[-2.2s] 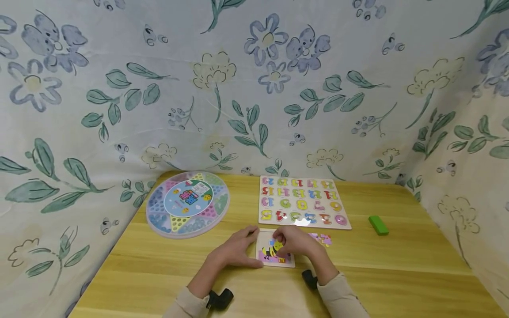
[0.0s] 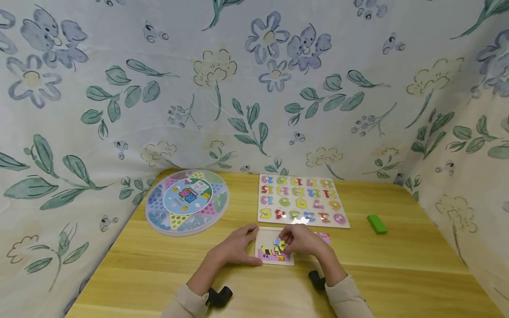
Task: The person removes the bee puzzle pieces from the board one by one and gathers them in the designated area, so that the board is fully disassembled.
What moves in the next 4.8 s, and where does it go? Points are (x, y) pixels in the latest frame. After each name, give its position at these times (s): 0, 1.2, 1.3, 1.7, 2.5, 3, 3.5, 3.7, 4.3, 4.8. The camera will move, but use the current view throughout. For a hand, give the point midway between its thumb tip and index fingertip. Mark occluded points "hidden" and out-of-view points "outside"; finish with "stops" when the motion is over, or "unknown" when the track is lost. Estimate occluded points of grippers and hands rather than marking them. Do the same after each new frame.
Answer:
bee puzzle piece with striped body and blue wing: (279, 246) (308, 246) (309, 246) (314, 247) (314, 246) (314, 247) hidden hidden hidden hidden
right hand: (286, 247) (316, 250) (318, 250) (323, 250) (322, 250) (322, 249) (311, 249) (304, 249) (287, 246) (287, 249)

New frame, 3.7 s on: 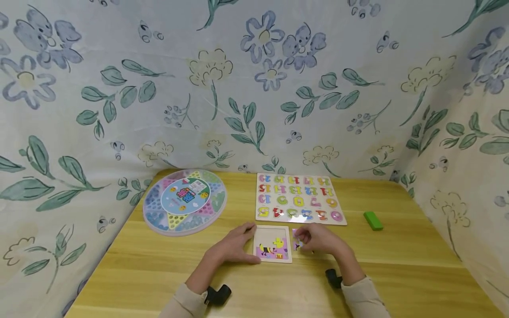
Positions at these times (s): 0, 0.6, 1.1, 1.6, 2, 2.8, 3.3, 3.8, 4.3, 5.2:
bee puzzle piece with yellow face: (280, 243) (279, 243) (279, 243) (279, 242) (279, 242) (282, 242) (295, 243) (304, 244) (315, 245) (320, 246)
right hand: (302, 246) (285, 244) (285, 246) (286, 246) (286, 245) (290, 247) (303, 247) (313, 248) (324, 249) (331, 250)

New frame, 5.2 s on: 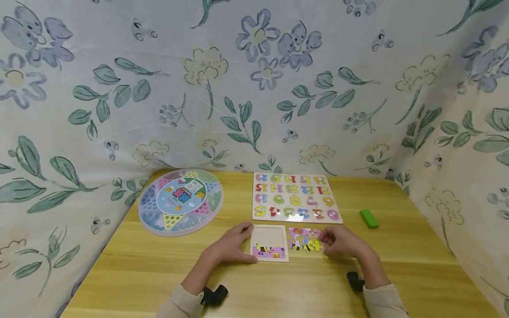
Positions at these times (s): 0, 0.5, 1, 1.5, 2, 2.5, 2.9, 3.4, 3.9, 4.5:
right hand: (327, 249) (327, 248) (312, 248) (288, 247) (270, 251) (262, 252) stops

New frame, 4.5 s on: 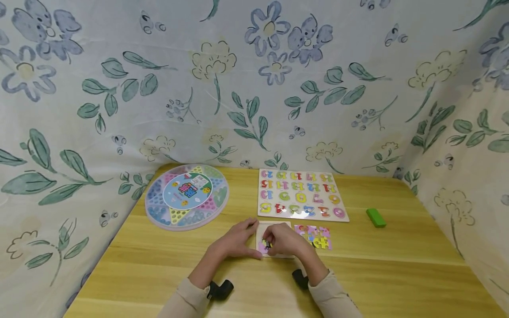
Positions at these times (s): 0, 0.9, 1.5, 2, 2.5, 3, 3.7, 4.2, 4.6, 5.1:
pink corner puzzle piece with bee tail: (265, 246) (273, 248) (287, 248) (297, 249) (302, 251) (301, 254) (303, 252) (304, 251) (302, 252) hidden
right hand: (270, 248) (280, 251) (293, 252) (304, 252) (308, 254) (309, 257) (311, 256) (310, 255) (304, 253) (290, 252)

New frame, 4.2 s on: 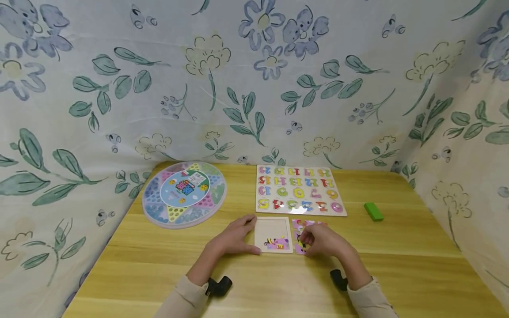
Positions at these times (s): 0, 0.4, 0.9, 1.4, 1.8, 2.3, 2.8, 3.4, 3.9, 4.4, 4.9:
right hand: (307, 251) (302, 249) (288, 248) (275, 247) (276, 248) (277, 247) (278, 245) (278, 245) (277, 246) (279, 247) (286, 248)

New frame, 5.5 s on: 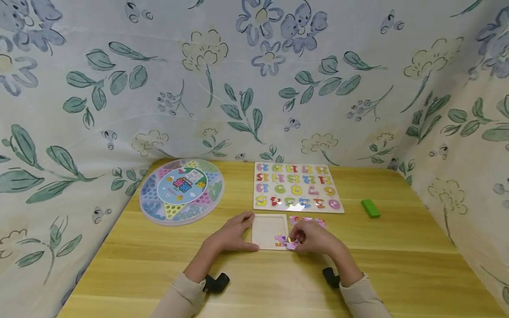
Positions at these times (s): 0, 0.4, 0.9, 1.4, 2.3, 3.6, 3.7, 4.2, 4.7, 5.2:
pink edge puzzle piece with bee belly and legs: (292, 245) (306, 244) (312, 247) (312, 247) (309, 246) hidden hidden hidden hidden hidden
right hand: (298, 246) (311, 246) (318, 250) (319, 250) (312, 246) (285, 242) stops

